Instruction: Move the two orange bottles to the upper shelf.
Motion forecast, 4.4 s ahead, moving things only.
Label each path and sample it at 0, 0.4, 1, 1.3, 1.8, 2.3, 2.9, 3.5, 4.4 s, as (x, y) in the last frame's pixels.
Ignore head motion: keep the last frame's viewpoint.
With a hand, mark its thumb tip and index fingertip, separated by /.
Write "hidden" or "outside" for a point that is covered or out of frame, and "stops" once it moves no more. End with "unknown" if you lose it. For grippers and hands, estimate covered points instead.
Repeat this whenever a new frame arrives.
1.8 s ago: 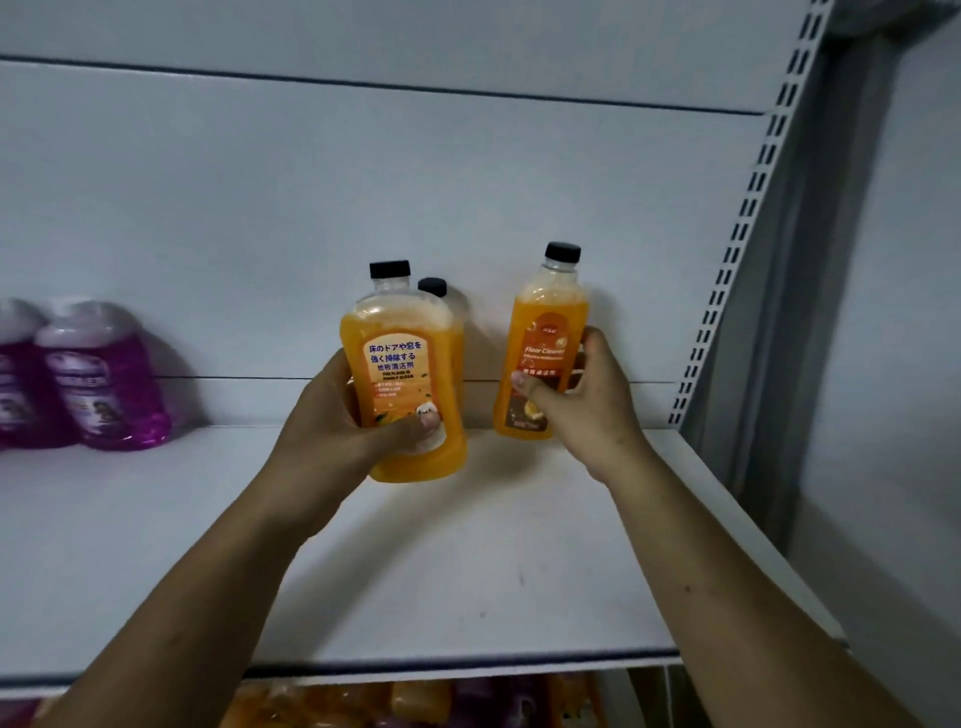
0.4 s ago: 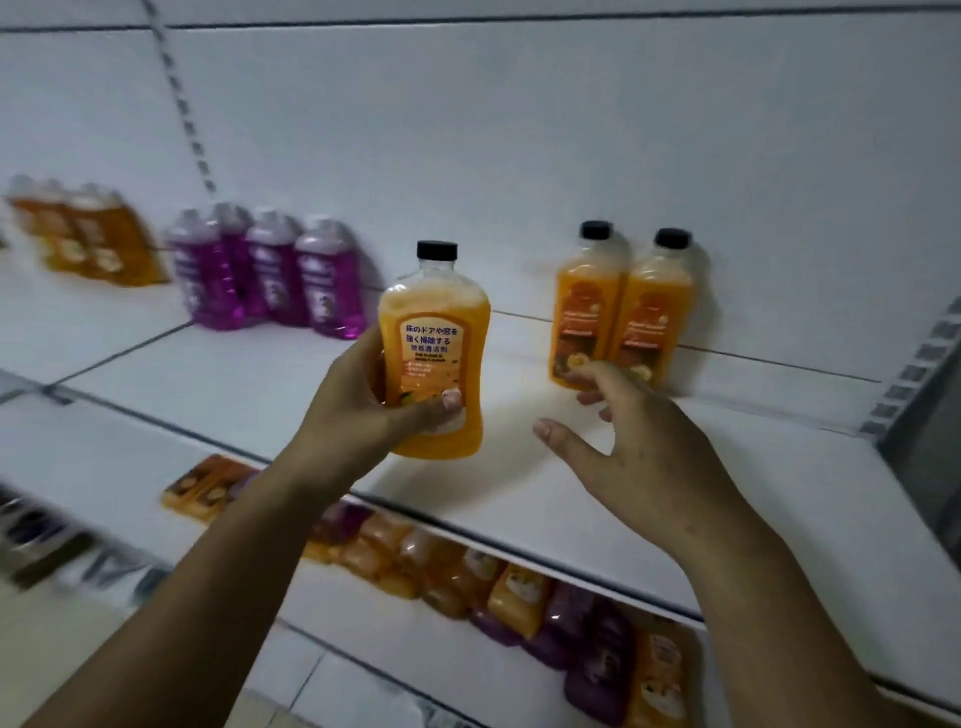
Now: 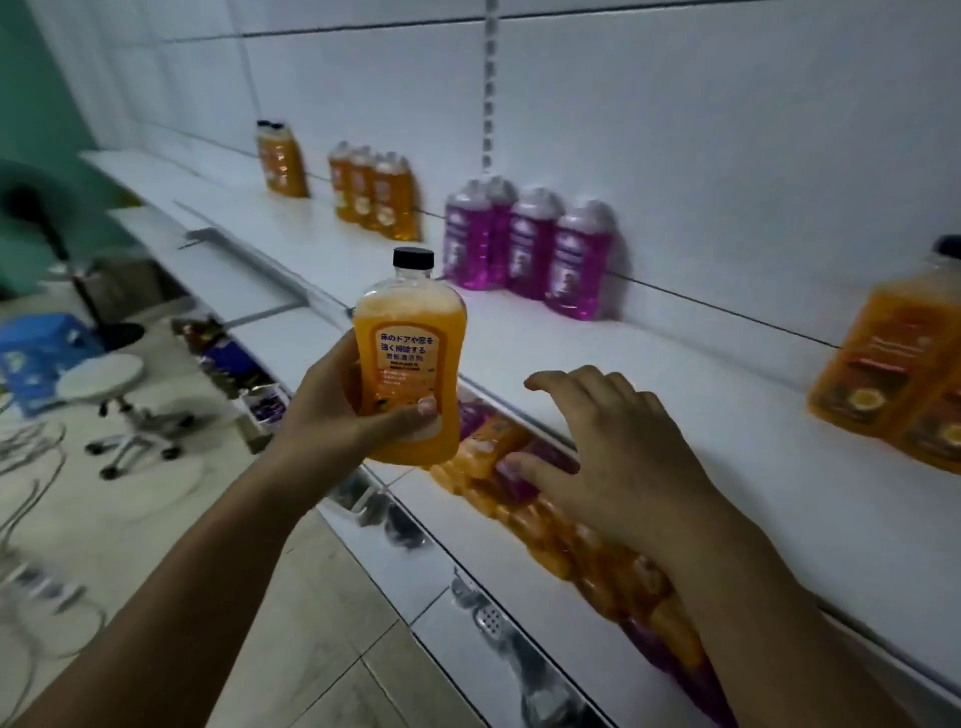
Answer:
wide orange bottle with black cap: (410, 363) (148, 344) (21, 284) (26, 245) (86, 194) (193, 163) (266, 142) (310, 163) (312, 170)
left hand: (434, 407)/(414, 337) (139, 375)/(133, 323) (33, 290)/(10, 265) (35, 246)/(19, 230) (73, 194)/(76, 178) (170, 152)/(188, 149) (240, 143)/(254, 114) (289, 154)/(305, 125) (270, 147)/(281, 122)
right hand: (500, 447)/(524, 367) (214, 376)/(242, 321) (113, 292)/(131, 262) (106, 253)/(121, 229) (141, 207)/(156, 190) (199, 196)/(225, 188) (197, 200)/(231, 201) (206, 204)/(233, 201) (212, 202)/(238, 199)

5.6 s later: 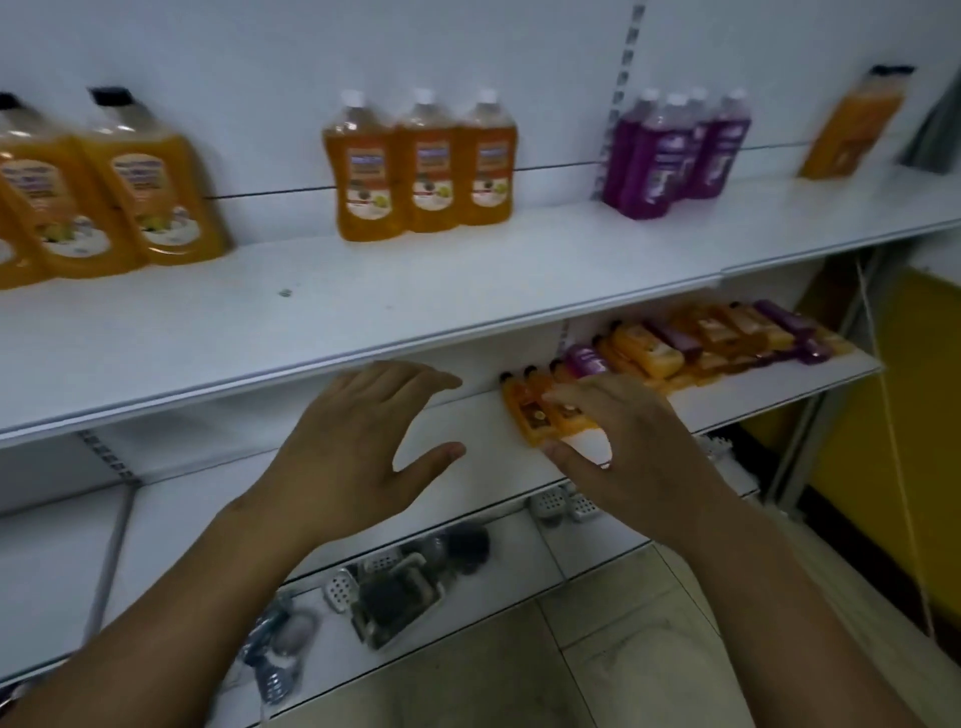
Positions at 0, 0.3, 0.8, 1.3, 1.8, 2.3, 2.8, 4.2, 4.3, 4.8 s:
slim orange floor cleaner bottle: (524, 408) (524, 408) (524, 408) (524, 408) (527, 411) (526, 419) (533, 404) outside outside outside
slim orange floor cleaner bottle: (550, 398) (550, 398) (550, 398) (550, 398) (552, 403) (556, 419) (582, 409) outside outside outside
left hand: (458, 442)/(454, 382) (613, 428)/(592, 384) (577, 428)/(555, 407) (552, 423)/(525, 418) (543, 407)/(535, 434) (541, 414)/(525, 429) (571, 414)/(551, 409) outside outside outside
right hand: (546, 438)/(547, 401) (671, 438)/(662, 400) (621, 407)/(617, 390) (567, 415)/(568, 404) (561, 414)/(560, 406) (563, 419)/(574, 408) (596, 430)/(582, 406) outside outside outside

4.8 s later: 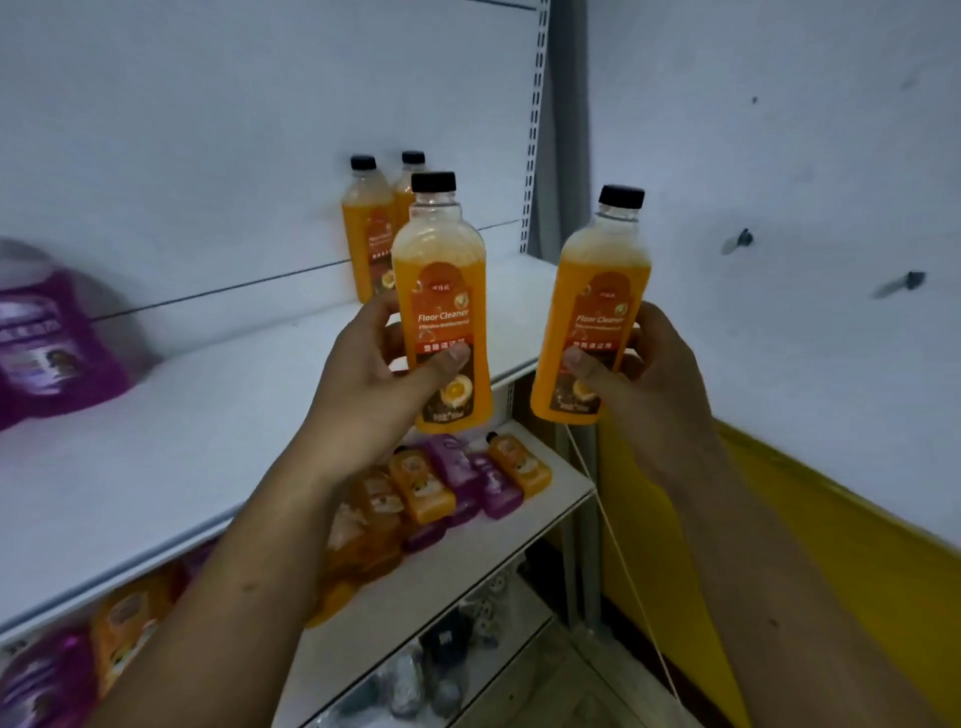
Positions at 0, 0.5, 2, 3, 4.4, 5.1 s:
slim orange floor cleaner bottle: (441, 311) (410, 247) (385, 250) (391, 262) stops
slim orange floor cleaner bottle: (592, 312) (516, 225) (454, 223) (455, 238) stops
left hand: (461, 344)/(440, 298) (445, 258)/(403, 235) (413, 259)/(374, 236) (409, 288)/(343, 248) (332, 596)/(295, 593) (307, 546)/(254, 546)
right hand: (567, 350)/(594, 312) (513, 247)/(520, 217) (456, 244)/(466, 208) (487, 268)/(483, 235) (407, 546)/(407, 527) (352, 524)/(361, 529)

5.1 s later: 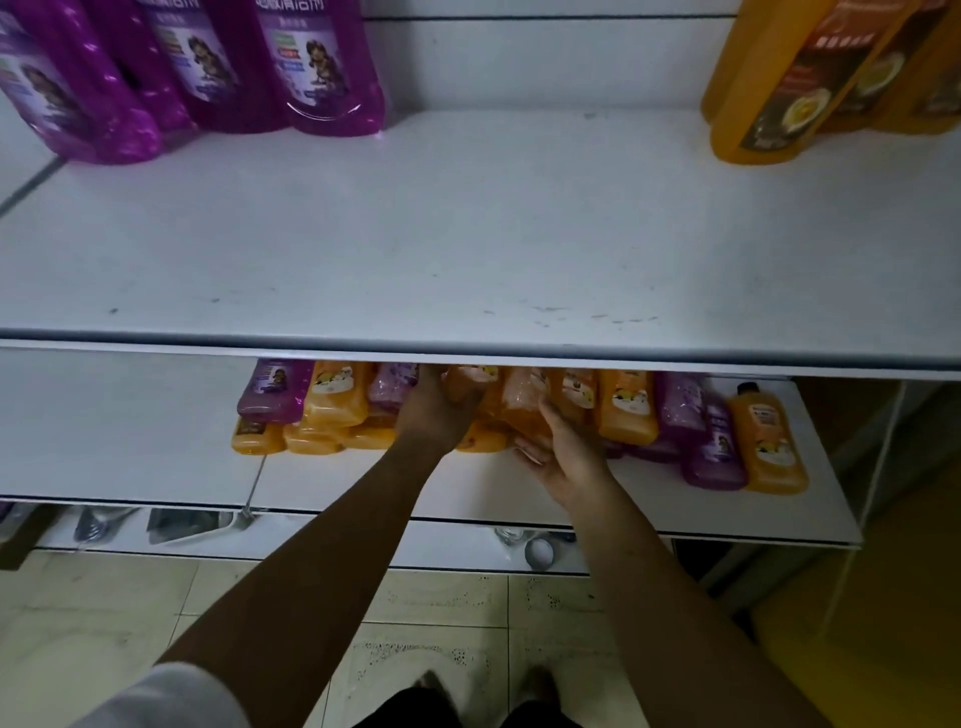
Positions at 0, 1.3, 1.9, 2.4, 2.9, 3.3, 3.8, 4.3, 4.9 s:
amber bottle with white cap: (473, 387) (305, 526) outside outside outside outside outside outside outside
amber bottle with white cap: (524, 398) (437, 489) (64, 474) outside outside outside outside outside outside
left hand: (481, 387)/(441, 356) (346, 584)/(313, 507) outside outside outside outside outside outside outside
right hand: (532, 395)/(539, 401) (421, 561)/(430, 482) outside/(42, 491) outside outside outside outside outside outside

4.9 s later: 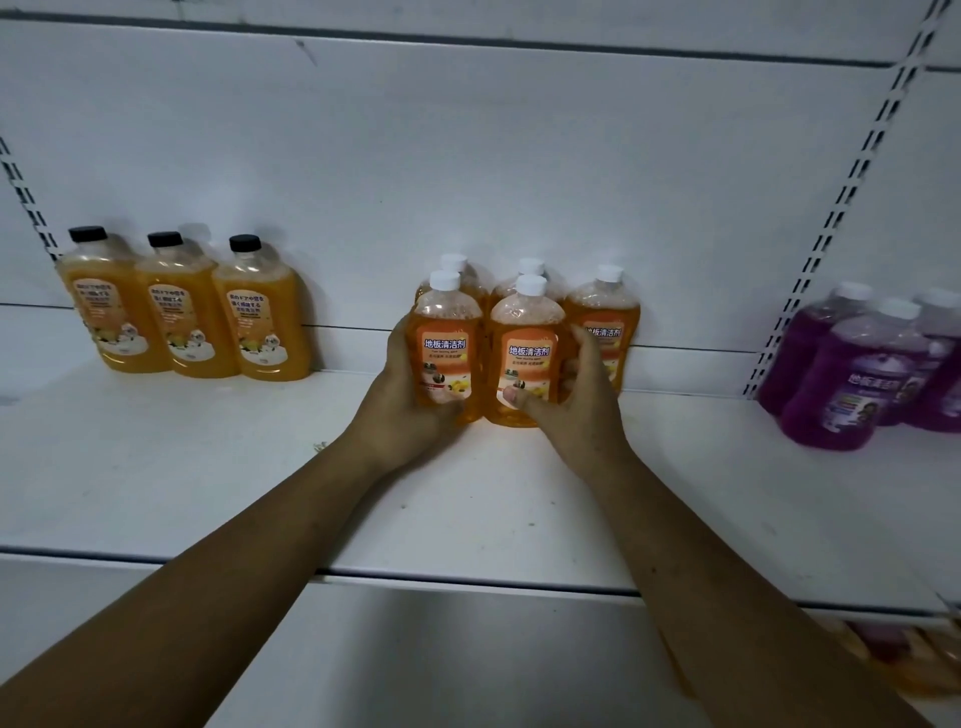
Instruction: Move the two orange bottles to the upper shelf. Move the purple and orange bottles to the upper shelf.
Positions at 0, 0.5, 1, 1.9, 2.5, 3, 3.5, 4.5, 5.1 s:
purple bottle with white cap: (712, 615) (712, 615) (712, 615) (712, 615) (712, 615) (712, 615) (719, 604) (796, 709) outside
wide orange bottle with black cap: (809, 607) (809, 607) (809, 607) (809, 607) (809, 607) (809, 607) (807, 607) (940, 716) outside
left hand: (476, 403)/(429, 314) (452, 405)/(435, 327) (455, 399)/(394, 311) outside outside/(837, 711) (755, 658)/(701, 631) (742, 623)/(721, 630) outside/(810, 705) outside
right hand: (503, 386)/(563, 324) (508, 406)/(550, 351) (529, 411)/(575, 349) outside outside (884, 674)/(888, 681) (833, 632)/(825, 646) outside outside

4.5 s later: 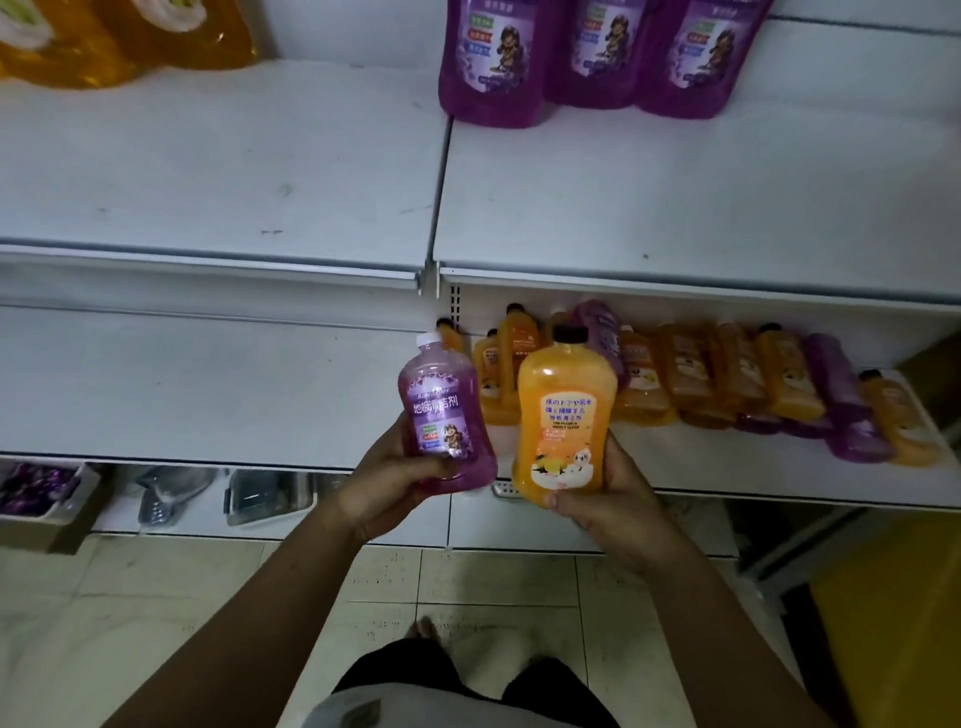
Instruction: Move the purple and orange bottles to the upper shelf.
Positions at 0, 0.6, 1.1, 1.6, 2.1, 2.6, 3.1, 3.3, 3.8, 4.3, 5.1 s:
purple bottle with white cap: (444, 416) (533, 485) (712, 81) outside outside outside outside outside outside hidden hidden
wide orange bottle with black cap: (565, 417) (837, 478) outside (956, 68) (938, 15) (942, 43) (928, 44) (930, 41) (709, 91) outside outside
left hand: (459, 476)/(463, 414) (589, 550)/(523, 449) (749, 216)/outside (688, 88)/outside (685, 59)/outside (658, 20)/outside (671, 16)/outside (691, 10)/outside (410, 331)/(250, 186) outside outside
right hand: (544, 506)/(551, 428) (832, 550)/(780, 452) outside (903, 149)/(876, 122) (912, 78)/(871, 60) (923, 95)/(874, 82) (911, 99)/(865, 79) (919, 98)/(860, 83) (725, 175)/(655, 144) outside outside

